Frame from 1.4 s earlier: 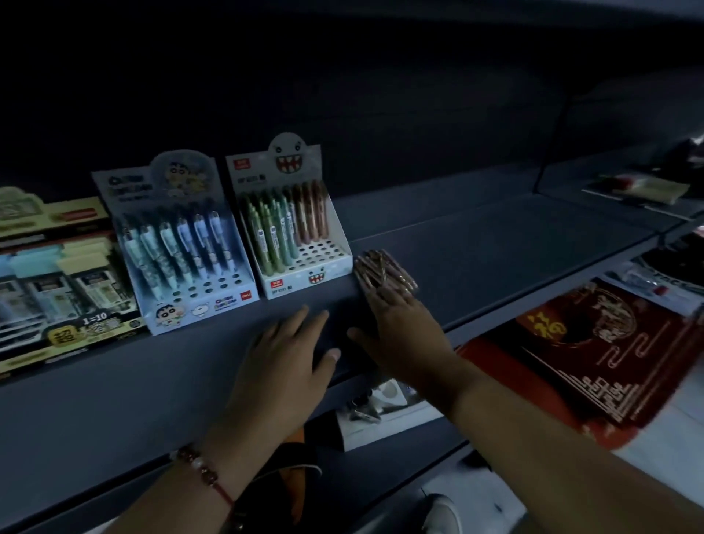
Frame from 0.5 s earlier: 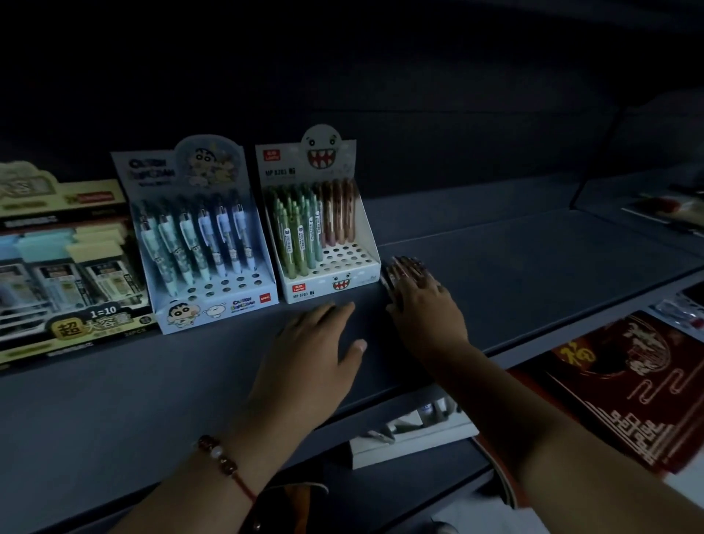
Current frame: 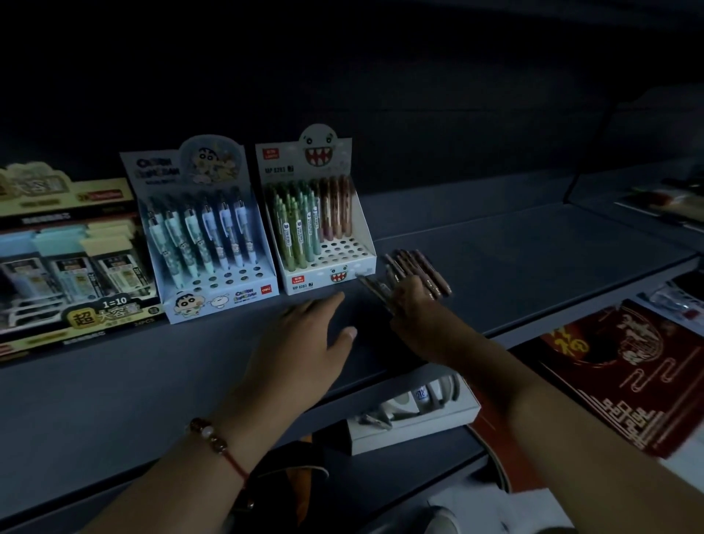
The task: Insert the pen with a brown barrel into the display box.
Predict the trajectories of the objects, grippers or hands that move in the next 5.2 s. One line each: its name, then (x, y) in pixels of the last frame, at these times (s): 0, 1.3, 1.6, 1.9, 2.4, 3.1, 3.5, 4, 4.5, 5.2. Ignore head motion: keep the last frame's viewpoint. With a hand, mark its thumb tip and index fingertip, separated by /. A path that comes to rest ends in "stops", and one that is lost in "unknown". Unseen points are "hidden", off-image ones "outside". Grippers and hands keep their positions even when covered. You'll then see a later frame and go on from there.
brown barrel pen: (376, 291) (357, 309) (367, 296) (375, 280) (343, 213) (327, 215) (321, 216) stops
brown barrel pen: hidden (325, 321) (320, 329) (301, 331) (280, 312) (268, 310) (259, 310) (317, 304) (367, 246) (340, 214)
brown barrel pen: hidden hidden (305, 302) (285, 309) (269, 290) (256, 289) (247, 289) (284, 296) (319, 283) (324, 286)
brown barrel pen: hidden (306, 319) (303, 331) (283, 337) (265, 320) (253, 319) (242, 321) (271, 317) (302, 298) (308, 299)
left hand: (354, 320)/(343, 280) (317, 285)/(325, 294) (316, 296)/(325, 302) (300, 308)/(305, 308) (282, 296)/(287, 285) (268, 294)/(275, 284) (260, 294)/(267, 284) (292, 306)/(301, 291) (319, 291)/(328, 277) (307, 302)/(320, 269)
right hand: (398, 315)/(397, 298) (354, 324)/(341, 292) (363, 280)/(345, 291) (374, 258)/(359, 265) (343, 215)/(333, 219) (332, 224)/(325, 239) (288, 259)/(282, 266) (309, 276)/(310, 269) (365, 223)/(363, 217) (346, 205)/(343, 199)

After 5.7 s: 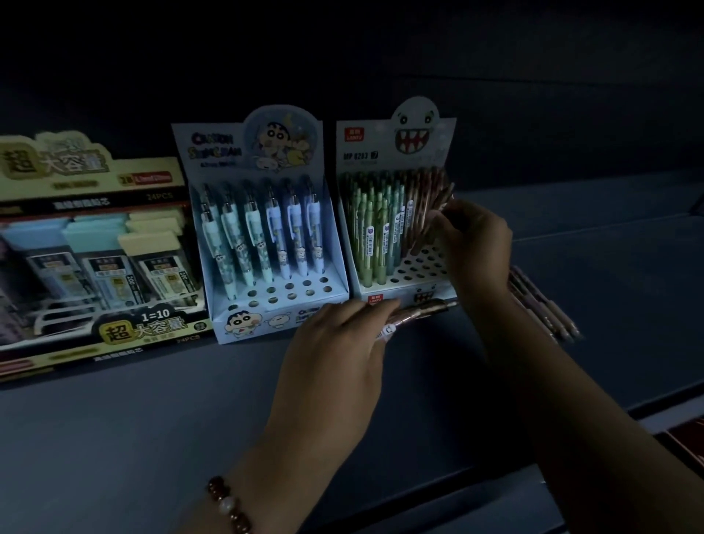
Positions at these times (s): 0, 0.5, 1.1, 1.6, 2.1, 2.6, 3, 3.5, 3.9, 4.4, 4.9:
brown barrel pen: (401, 315) (401, 316) (387, 313) (497, 383) (485, 338) (465, 240) (443, 224) (436, 222) (423, 224) stops
brown barrel pen: (381, 334) (382, 333) (368, 370) (400, 415) (430, 416) (398, 362) (375, 344) (354, 350) (349, 352) (347, 349) (385, 317)
left hand: (382, 338)/(397, 294) (384, 335)/(396, 294) (397, 325)/(402, 309) (388, 360)/(412, 369) (406, 406)/(433, 357) (420, 368)/(442, 327) (406, 347)/(421, 310) (388, 349)/(399, 310) (388, 349)/(398, 311) (383, 346)/(393, 309) (391, 316)/(388, 296)
right hand: (434, 210)/(430, 218) (417, 216)/(417, 233) (414, 278)/(394, 275) (493, 299)/(475, 315) (477, 292)/(470, 285) (474, 218)/(476, 204) (451, 211)/(446, 197) (439, 211)/(434, 198) (422, 220)/(417, 226) (411, 248)/(408, 243) (428, 295)/(404, 294)

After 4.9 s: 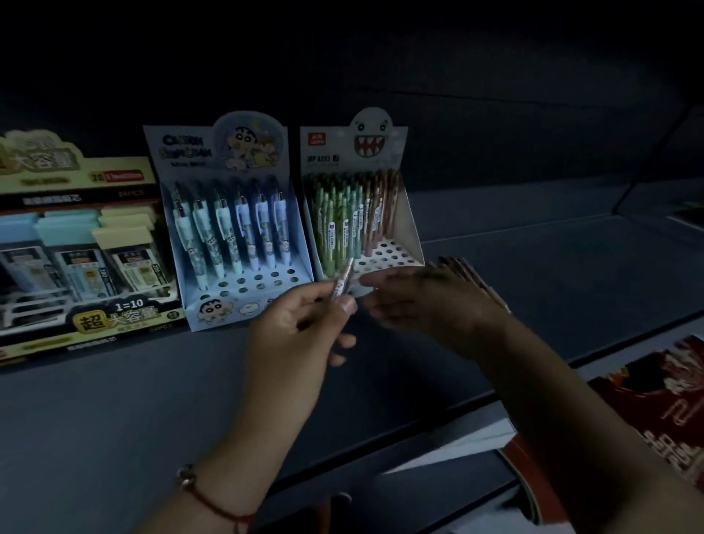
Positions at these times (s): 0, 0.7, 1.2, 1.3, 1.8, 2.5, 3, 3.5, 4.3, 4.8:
brown barrel pen: (338, 295) (381, 297) (415, 229) (418, 214) (394, 212) stops
brown barrel pen: hidden hidden hidden hidden hidden hidden hidden hidden (455, 295) (439, 327)
left hand: (346, 298)/(344, 281) (379, 322)/(380, 304) (387, 311)/(381, 267) (385, 313)/(377, 266) (378, 317)/(368, 270) (396, 324)/(385, 271) (435, 338)/(418, 284) (409, 342)/(397, 290) (397, 347)/(383, 297) (409, 369)/(390, 319)
right hand: (381, 281)/(361, 282) (385, 290)/(379, 281) (414, 223)/(404, 217) (414, 215)/(406, 211) (399, 207)/(393, 220) (415, 319)/(410, 314) (443, 321)/(468, 281) (454, 299)/(468, 285) (456, 309)/(467, 286) (449, 350)/(443, 351)

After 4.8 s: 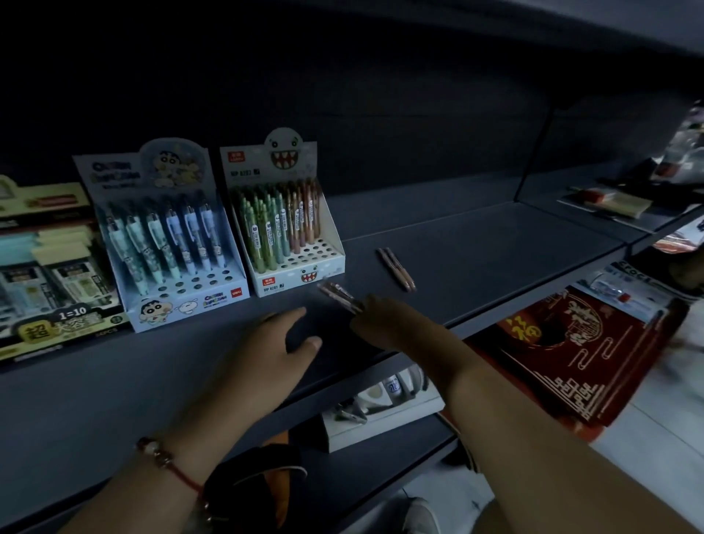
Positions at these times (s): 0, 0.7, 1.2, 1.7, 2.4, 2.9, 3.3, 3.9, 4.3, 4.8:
brown barrel pen: (352, 301) (304, 371) (225, 381) (271, 343) (339, 290) (341, 222) (328, 222) (322, 211) (315, 210) (315, 210)
brown barrel pen: (347, 303) (281, 389) (182, 411) (239, 373) (254, 324) (268, 277) (261, 280) (245, 282) (253, 267) (286, 294)
brown barrel pen: (341, 303) (280, 374) (191, 396) (240, 369) (249, 332) (270, 289) (261, 298) (248, 298) (252, 281) (251, 323)
left hand: (318, 330)/(306, 296) (295, 331)/(310, 327) (207, 350)/(216, 348) (254, 329)/(265, 328) (268, 294)/(282, 287) (275, 283)/(281, 252) (278, 292)/(289, 252) (267, 288)/(274, 246) (268, 277)/(269, 273) (268, 288)/(283, 288)
right hand: (359, 317)/(359, 320) (272, 362)/(251, 426) (250, 355)/(252, 341) (283, 348)/(264, 352) (342, 273)/(329, 274) (345, 211)/(342, 210) (333, 218)/(325, 219) (323, 213)/(321, 228) (289, 261)/(276, 262) (305, 263)/(297, 263)

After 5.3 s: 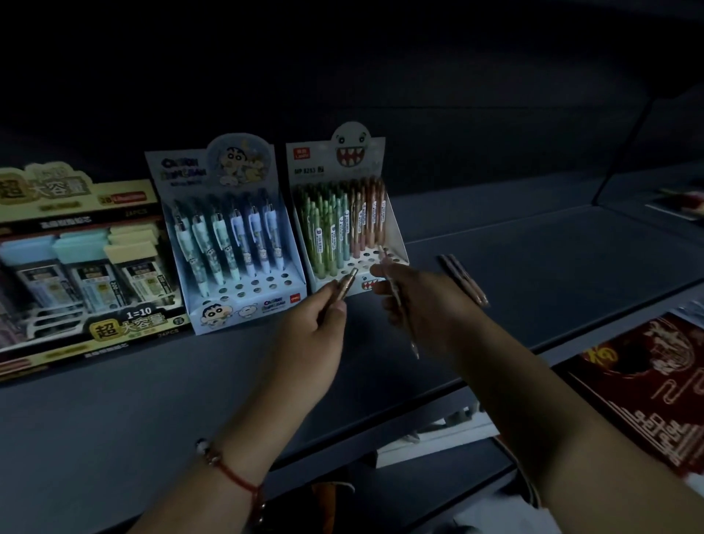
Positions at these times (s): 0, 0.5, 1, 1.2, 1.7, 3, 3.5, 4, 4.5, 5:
brown barrel pen: (398, 302) (409, 266) (403, 223) (391, 228) (384, 222) (378, 219) stops
brown barrel pen: (332, 306) (339, 300) (336, 297) (333, 299) (335, 302) (349, 325) (390, 255) (390, 224) (374, 229) (369, 225)
left hand: (339, 296)/(346, 272) (348, 297)/(352, 273) (348, 292)/(351, 267) (346, 294)/(349, 271) (346, 298)/(347, 276) (350, 304)/(362, 294) (365, 313)/(360, 279) (366, 328)/(355, 273) (356, 322)/(347, 274) (342, 320)/(336, 272)
right hand: (379, 268)/(367, 275) (409, 244)/(402, 240) (414, 217)/(410, 208) (401, 221)/(392, 214) (385, 233)/(376, 241) (348, 292)/(343, 293) (400, 235)/(391, 236) (402, 211)/(397, 207) (378, 219)/(373, 215) (369, 229)/(360, 234)

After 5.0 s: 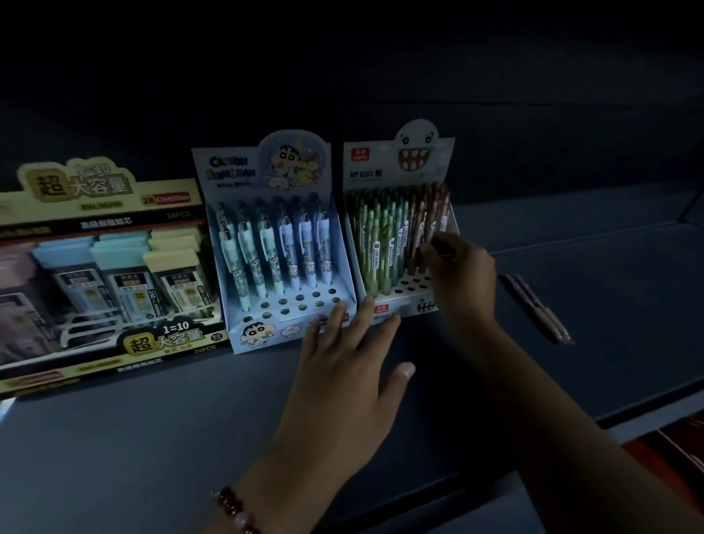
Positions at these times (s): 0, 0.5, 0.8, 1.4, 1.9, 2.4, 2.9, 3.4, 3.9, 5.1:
brown barrel pen: (543, 307) (543, 307) (543, 307) (540, 301) (537, 339) (554, 438) (487, 491) (497, 454) (507, 318) (465, 239)
brown barrel pen: (536, 309) (536, 309) (536, 309) (531, 304) (529, 341) (541, 443) (469, 477) (426, 450) (387, 356) (387, 320)
left hand: (410, 360)/(398, 296) (406, 355)/(393, 293) (413, 357)/(399, 296) (457, 367)/(443, 308) (484, 380)/(468, 323) (537, 392)/(543, 427) (479, 437)/(488, 447) (441, 402)/(453, 409) (400, 342)/(400, 350) (390, 307)/(407, 322)
right hand: (430, 243)/(420, 248) (429, 248)/(421, 262) (436, 267)/(429, 259) (528, 321)/(529, 284) (549, 362)/(541, 346) (550, 439)/(537, 448) (521, 459)/(501, 431) (481, 426)/(464, 412) (514, 297)/(514, 298) (466, 233)/(461, 235)

